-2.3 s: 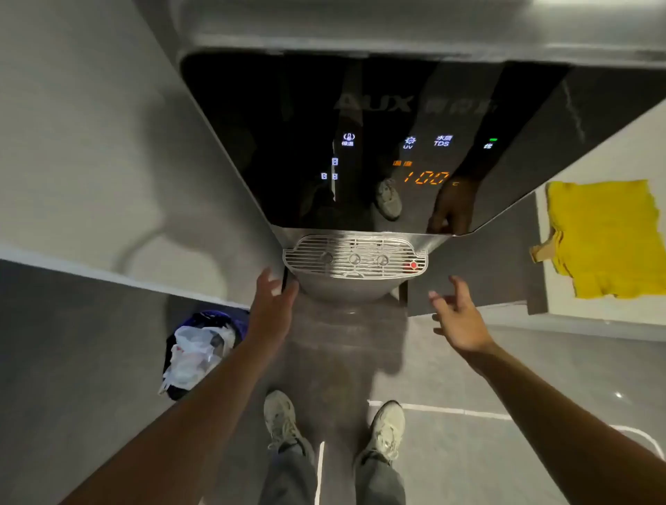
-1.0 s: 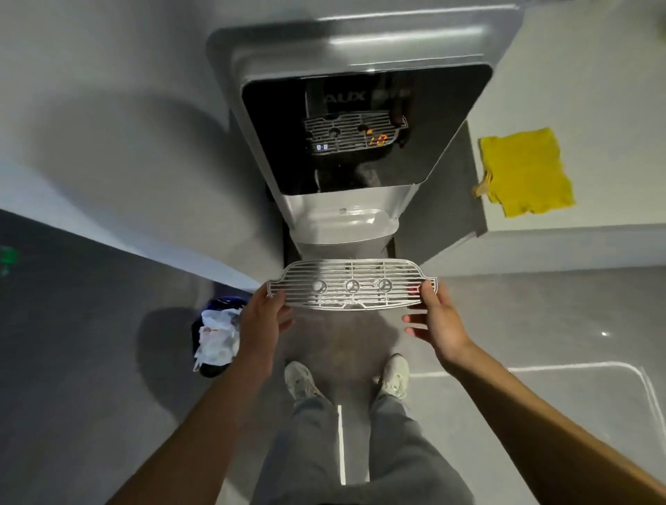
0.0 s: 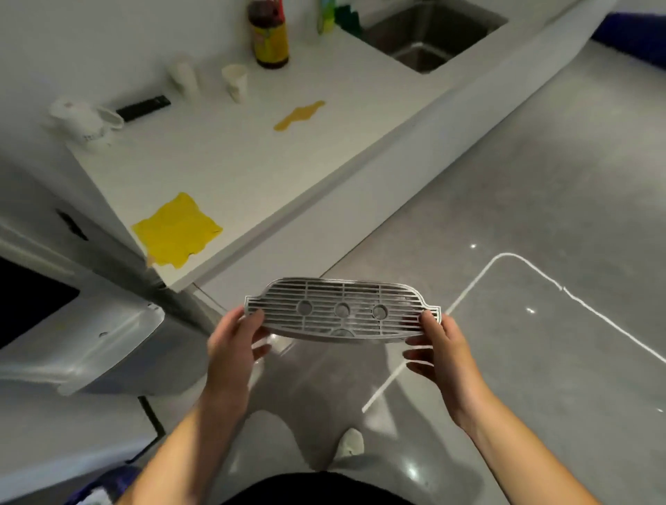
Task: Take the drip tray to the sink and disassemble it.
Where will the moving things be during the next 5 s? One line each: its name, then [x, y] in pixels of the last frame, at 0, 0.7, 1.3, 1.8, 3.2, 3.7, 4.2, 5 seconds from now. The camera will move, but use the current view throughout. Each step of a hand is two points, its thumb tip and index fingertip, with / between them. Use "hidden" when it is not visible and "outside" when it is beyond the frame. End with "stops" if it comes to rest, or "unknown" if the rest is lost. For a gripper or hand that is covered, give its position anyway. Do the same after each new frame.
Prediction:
gray drip tray base: [342, 317] [495, 200] [547, 118] [542, 52] outside outside [425, 8] [425, 22]
slotted drip tray grid with red float: [342, 309] [503, 187] [559, 101] [551, 34] outside outside outside outside
left hand: [257, 317]/[267, 310] [433, 177]/[435, 170] [487, 110]/[487, 109] [492, 51]/[490, 50] outside [407, 3]/[414, 6] [399, 13]/[402, 24] [397, 23]/[396, 36]
right hand: [423, 315]/[412, 323] [558, 236]/[543, 240] [607, 136]/[594, 142] [590, 63]/[580, 71] outside outside outside/[429, 5] outside

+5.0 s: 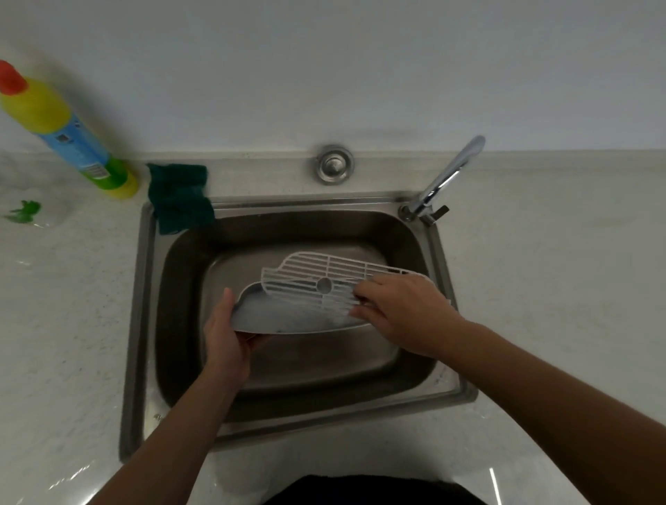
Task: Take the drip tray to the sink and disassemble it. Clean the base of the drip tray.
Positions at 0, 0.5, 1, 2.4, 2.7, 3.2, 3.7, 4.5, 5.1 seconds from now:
gray drip tray base: [307, 315] [321, 326] [320, 312] [326, 311] [325, 282] [343, 265] [382, 270] [352, 265] [352, 278]
slotted drip tray grid with red float: [349, 287] [486, 294] [505, 298] [523, 299] stops
left hand: [232, 292]/[248, 294] [241, 314]/[244, 312] [252, 297]/[243, 298] [282, 295]/[264, 290] [234, 284]/[245, 282] [256, 262]/[276, 262] [295, 267]/[309, 273] [270, 280]/[276, 271] [263, 296]/[286, 318]
right hand: [351, 310]/[357, 303] [465, 293]/[474, 303] [479, 299]/[489, 300] [442, 248]/[446, 237] [443, 204]/[451, 212] [430, 218]/[437, 231] [459, 244]/[447, 253] [420, 249]/[412, 249] [417, 220]/[424, 255]

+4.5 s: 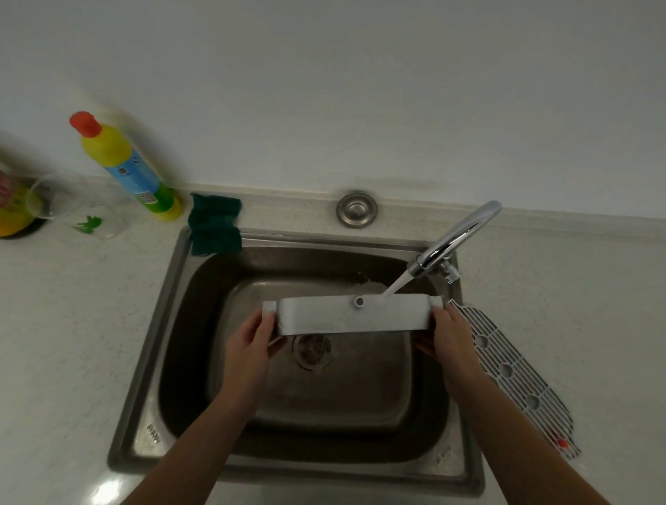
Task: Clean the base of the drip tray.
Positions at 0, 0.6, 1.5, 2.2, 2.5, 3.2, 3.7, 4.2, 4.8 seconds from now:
gray drip tray base: [354, 313] [352, 326] [336, 307] [369, 317] [350, 309] [351, 310] [313, 301] [313, 302] [296, 323]
slotted drip tray grid with red float: [510, 375] [510, 375] [510, 375] [510, 375] [510, 375] [510, 375] [510, 375] [510, 375] [531, 415]
left hand: [268, 316]/[278, 307] [266, 329]/[284, 354] [241, 305]/[257, 309] [282, 310]/[294, 302] [266, 291]/[273, 270] [275, 307]/[266, 290] [298, 298]/[276, 250] [321, 331]/[312, 273] [286, 350]/[262, 310]
right hand: [431, 307]/[422, 306] [422, 278]/[431, 315] [414, 292]/[412, 297] [453, 305]/[448, 292] [429, 303]/[427, 301] [410, 320]/[426, 284] [394, 338]/[403, 310] [443, 277]/[433, 267] [453, 343]/[456, 300]

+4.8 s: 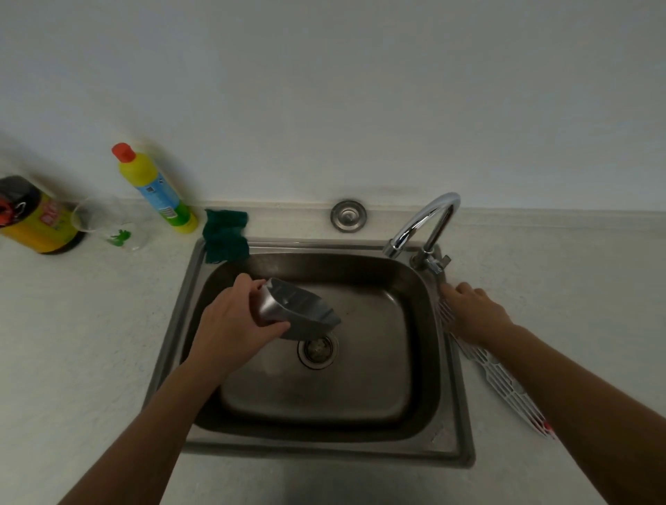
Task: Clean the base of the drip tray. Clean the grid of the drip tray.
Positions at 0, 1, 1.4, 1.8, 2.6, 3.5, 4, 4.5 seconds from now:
gray drip tray base: [296, 310] [124, 312] [138, 315] [133, 319] stops
slotted drip tray grid with red float: [496, 370] [200, 365] [167, 377] [175, 373] [313, 274] [328, 252] [319, 248] [311, 239]
left hand: [286, 330]/[265, 294] [102, 357]/[55, 351] [104, 374]/[79, 381] [151, 352]/[135, 339] [279, 285]/[288, 280] [291, 273]/[300, 268] [284, 272]/[293, 289] [284, 286]/[291, 277]
right hand: [440, 328]/[441, 290] [345, 362]/[338, 351] [332, 367]/[323, 356] [341, 361]/[333, 348] [429, 272]/[457, 254] [428, 295]/[414, 319] [426, 288]/[405, 305] [404, 294]/[409, 273]

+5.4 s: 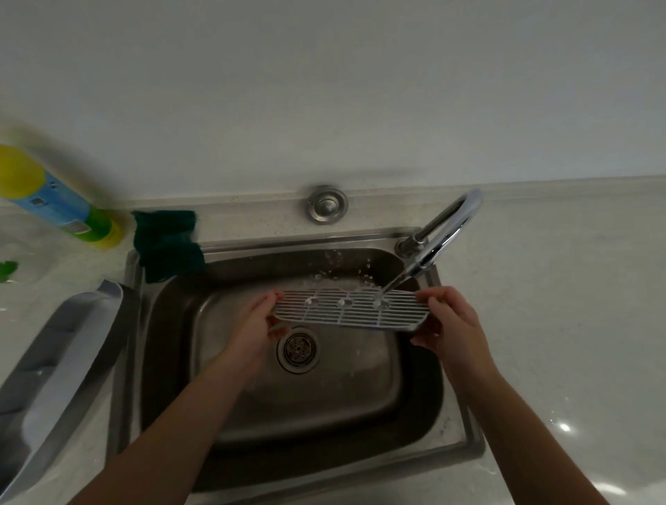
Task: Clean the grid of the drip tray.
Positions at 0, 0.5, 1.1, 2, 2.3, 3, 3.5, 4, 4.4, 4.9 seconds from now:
slotted drip tray grid with red float: [350, 309] [396, 322] [331, 303] [328, 336] [363, 308] [363, 310] [323, 296] [328, 334] [415, 304] [383, 313]
left hand: [271, 297]/[284, 296] [341, 288]/[346, 273] [300, 293]/[304, 281] [303, 328]/[310, 320] [284, 314]/[293, 315] [273, 316]/[285, 304] [237, 318]/[247, 300] [241, 353]/[250, 336] [319, 284]/[331, 268] [294, 306]/[304, 289]
right hand: [428, 299]/[416, 297] [445, 346]/[443, 340] [397, 337]/[392, 335] [378, 286]/[376, 294] [429, 280]/[424, 290] [432, 314]/[438, 278] [400, 285]/[395, 263] [403, 320]/[401, 297] [497, 329]/[502, 302] [468, 323]/[459, 309]

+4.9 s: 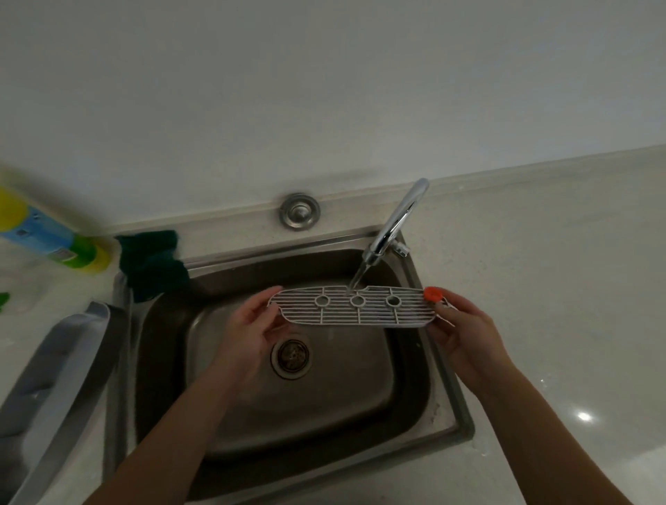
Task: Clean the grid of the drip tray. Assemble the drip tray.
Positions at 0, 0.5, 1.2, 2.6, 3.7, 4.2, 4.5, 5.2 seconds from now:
gray drip tray base: [50, 403] [50, 403] [50, 403] [50, 403] [60, 393] [184, 384] [258, 401] [293, 412]
slotted drip tray grid with red float: [358, 306] [297, 315] [270, 341] [263, 401] [197, 390] [217, 396] [248, 429] [289, 441]
left hand: [273, 308]/[281, 291] [215, 328]/[232, 337] [180, 368]/[201, 376] [169, 454]/[193, 461] [29, 486]/outside [125, 483]/[67, 435] [195, 479]/[161, 421] outside/[187, 430]
right hand: [439, 307]/[430, 295] [373, 286]/[370, 307] [394, 256]/[393, 256] [367, 380]/[368, 366] [235, 429]/[233, 333] [268, 444]/[261, 336] [311, 465]/[285, 355] [367, 478]/[329, 358]

